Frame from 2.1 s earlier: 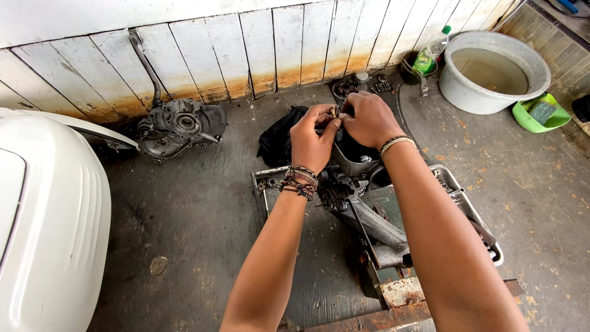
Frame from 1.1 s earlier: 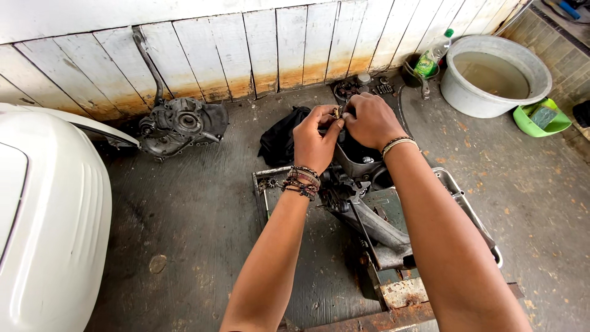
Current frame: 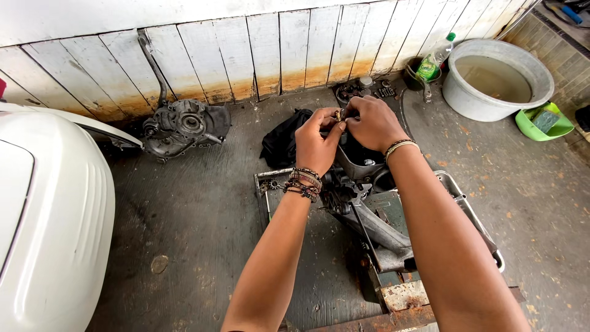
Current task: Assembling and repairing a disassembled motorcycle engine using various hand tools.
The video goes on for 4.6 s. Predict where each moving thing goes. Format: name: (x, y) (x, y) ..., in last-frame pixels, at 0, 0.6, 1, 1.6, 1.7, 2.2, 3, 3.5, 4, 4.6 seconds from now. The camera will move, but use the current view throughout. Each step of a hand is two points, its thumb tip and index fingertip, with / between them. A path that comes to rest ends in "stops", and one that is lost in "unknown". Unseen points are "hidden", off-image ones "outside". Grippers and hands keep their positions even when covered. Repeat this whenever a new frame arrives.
left hand: (341, 122)/(338, 110) (341, 121)/(339, 109) (343, 122)/(340, 111) (343, 122)/(340, 109) (343, 122)/(340, 109) (342, 122)/(340, 110) (339, 119)/(336, 113) (339, 126)/(336, 113) (336, 124)/(340, 116) (336, 126)/(340, 121)
right hand: (348, 119)/(348, 116) (347, 119)/(349, 115) (348, 118)/(347, 115) (348, 119)/(349, 117) (348, 118)/(349, 116) (349, 119)/(349, 115) (342, 120)/(346, 113) (357, 105)/(360, 100) (350, 113)/(352, 104) (349, 117)/(349, 115)

